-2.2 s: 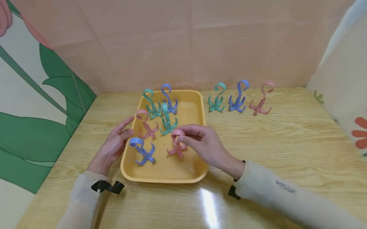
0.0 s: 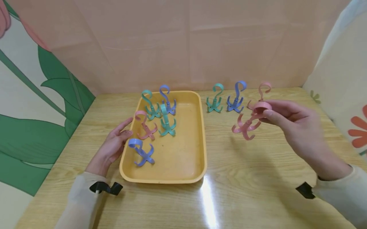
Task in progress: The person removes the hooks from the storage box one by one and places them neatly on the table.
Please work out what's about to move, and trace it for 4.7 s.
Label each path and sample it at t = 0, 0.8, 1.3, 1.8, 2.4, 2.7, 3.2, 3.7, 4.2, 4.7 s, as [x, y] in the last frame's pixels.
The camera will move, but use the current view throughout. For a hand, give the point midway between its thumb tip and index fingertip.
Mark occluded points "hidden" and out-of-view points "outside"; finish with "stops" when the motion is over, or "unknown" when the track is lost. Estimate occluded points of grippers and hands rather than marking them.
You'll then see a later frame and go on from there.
pink plastic hook: [249, 122] [282, 116] [291, 109] [289, 105] [288, 101] [287, 101] [286, 102] [286, 101] stops
right hand: [271, 109] [304, 102] [311, 95] [307, 88] [306, 83] [305, 83] [304, 85] [303, 85] [305, 76] [258, 83]

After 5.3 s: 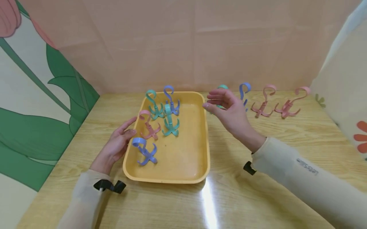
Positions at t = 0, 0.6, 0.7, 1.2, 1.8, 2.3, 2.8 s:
right hand: [214, 99] [185, 105] [182, 106] [174, 107] [172, 109] [173, 109] [179, 106]

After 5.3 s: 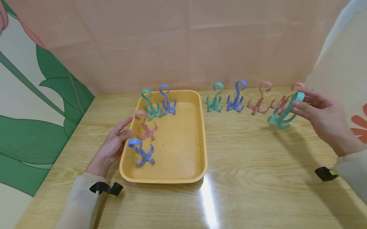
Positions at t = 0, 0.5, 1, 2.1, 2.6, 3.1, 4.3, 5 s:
green plastic hook: [286, 113] [300, 112] [312, 109] [315, 101] stops
right hand: [304, 97] [320, 96] [332, 93] [336, 84] [337, 84] [338, 84] [282, 71] [211, 84]

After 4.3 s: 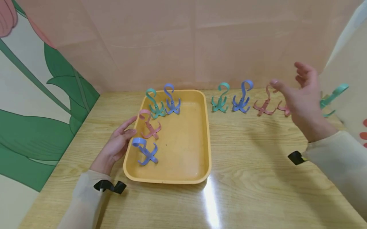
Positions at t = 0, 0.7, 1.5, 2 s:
right hand: [291, 71] [217, 84] [188, 86] [178, 84]

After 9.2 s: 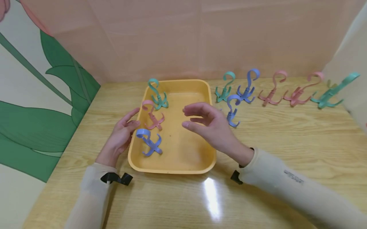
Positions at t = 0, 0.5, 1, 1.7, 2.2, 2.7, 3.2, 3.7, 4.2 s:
blue plastic hook: [150, 143] [150, 143] [150, 143] [150, 143] [150, 144] [152, 145] [157, 143] [180, 133] [214, 125]
right hand: [192, 116] [165, 120] [154, 126] [150, 136] [149, 137] [150, 136] [158, 133] [187, 121] [226, 114]

